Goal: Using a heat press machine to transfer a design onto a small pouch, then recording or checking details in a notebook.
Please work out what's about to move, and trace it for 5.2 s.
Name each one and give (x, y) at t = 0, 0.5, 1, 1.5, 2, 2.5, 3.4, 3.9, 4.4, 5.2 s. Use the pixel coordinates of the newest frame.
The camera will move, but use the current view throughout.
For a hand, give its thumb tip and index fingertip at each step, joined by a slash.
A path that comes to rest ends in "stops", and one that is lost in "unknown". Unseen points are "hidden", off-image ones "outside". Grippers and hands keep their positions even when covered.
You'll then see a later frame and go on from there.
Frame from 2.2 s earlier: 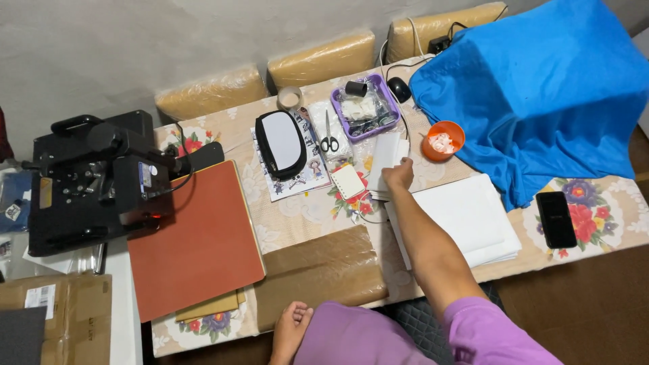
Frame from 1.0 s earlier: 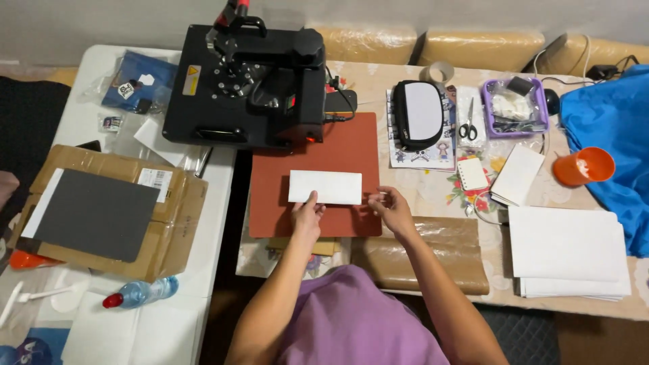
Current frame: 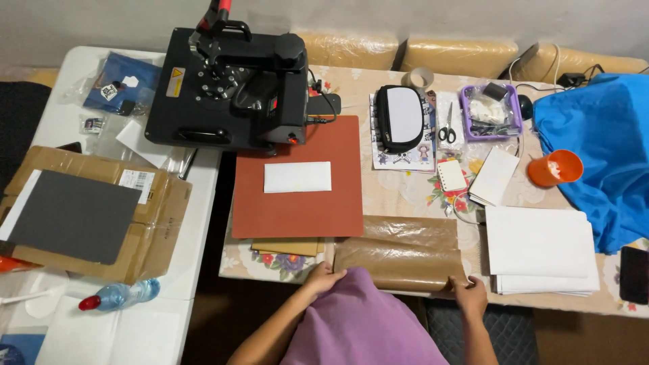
brown Teflon sheet: (400, 253) (450, 266) (456, 281) (320, 232) (338, 237) (296, 214) (297, 188) (357, 217) stops
black swing-away heat press head: (221, 88) (221, 88) (221, 88) (221, 88) (221, 88) (221, 88) (221, 88) (219, 88) (228, 135) (288, 166)
left hand: (348, 272)/(340, 279) (367, 281)/(359, 275) (341, 253)/(359, 240) (243, 259)/(240, 234) (267, 266)/(261, 237) (240, 231)/(230, 221) (234, 185)/(217, 174) (207, 144)/(205, 128) (280, 188)/(260, 165) (229, 159)/(215, 149)
right hand: (450, 276)/(470, 276) (499, 266)/(504, 262) (512, 329)/(527, 309) (407, 213)/(411, 209) (423, 222)/(427, 220) (355, 220)/(365, 204) (363, 203)/(368, 193) (358, 235)/(363, 229) (346, 221)/(350, 214) (320, 129)/(334, 99)

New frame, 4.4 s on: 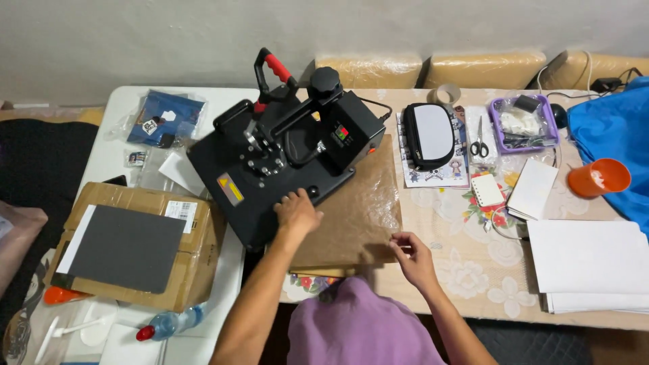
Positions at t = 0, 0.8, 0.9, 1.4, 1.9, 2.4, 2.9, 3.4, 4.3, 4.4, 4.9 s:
black swing-away heat press head: (269, 164) (326, 191) stops
left hand: (321, 214)/(299, 191) (271, 188)/(258, 179) (270, 189)/(259, 183) (275, 195)/(259, 184) (274, 166)/(264, 173) (272, 168)/(264, 177) stops
right hand: (389, 244)/(392, 236) (359, 154)/(372, 125) (351, 146)/(367, 119) stops

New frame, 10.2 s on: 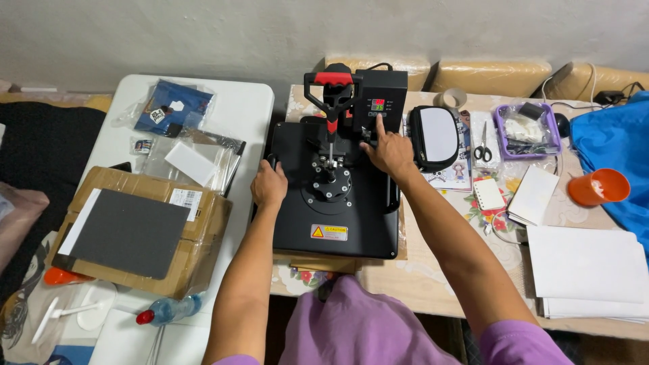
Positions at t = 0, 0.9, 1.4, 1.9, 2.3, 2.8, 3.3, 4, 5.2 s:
right hand: (360, 146)/(379, 115) (359, 146)/(378, 116) (369, 151)/(385, 127) (363, 156)/(376, 133) (360, 144)/(374, 116) (372, 159)/(386, 143) (368, 143)/(384, 116) (367, 145)/(384, 115) (390, 208)/(400, 193)

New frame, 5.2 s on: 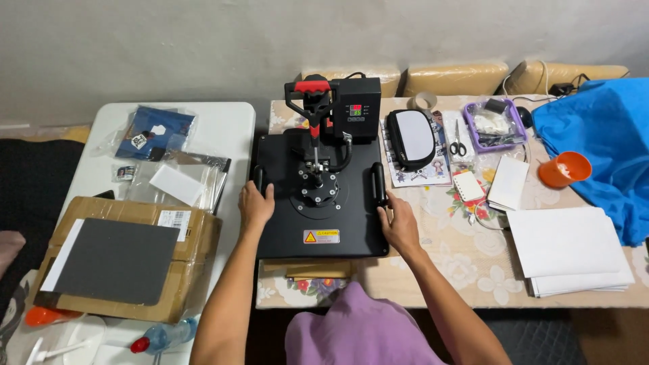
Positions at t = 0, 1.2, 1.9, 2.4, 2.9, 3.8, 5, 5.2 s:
white paper-wrapped flat packet: (508, 182) (508, 182) (508, 182) (508, 182) (518, 180) (478, 229) (540, 203) (540, 203)
left hand: (270, 184)/(254, 184) (445, 286)/(443, 288) (478, 295)/(472, 294) (495, 284)/(487, 284) (472, 267)/(465, 272) (440, 241)/(429, 235) (433, 257)/(416, 254) (432, 264)/(421, 264)
right hand: (379, 207)/(387, 192) (481, 289)/(480, 285) (528, 268)/(550, 252) (532, 210)/(546, 204) (510, 189)/(518, 194) (451, 251)/(450, 241) (477, 219)/(487, 207) (469, 197)/(487, 182)

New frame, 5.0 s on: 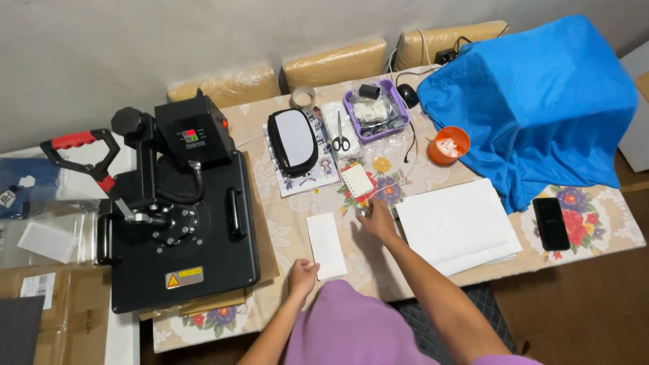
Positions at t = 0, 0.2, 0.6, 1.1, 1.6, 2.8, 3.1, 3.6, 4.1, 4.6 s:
small cream notebook: (357, 180) (357, 179) (356, 178) (367, 191) (357, 218) (353, 225) stops
left hand: (320, 265)/(309, 262) (319, 272)/(312, 272) (322, 273)/(318, 276) (343, 250)/(337, 247) (345, 233)/(347, 226) (339, 239)/(339, 234) stops
right hand: (356, 218)/(368, 202) (349, 195)/(367, 175) (348, 190)/(364, 176) (374, 195)/(371, 186) (352, 242)/(374, 195) (355, 239)/(367, 201) (359, 243)/(373, 204) (356, 253)/(376, 206) (351, 269)/(377, 206) (353, 266)/(378, 207)

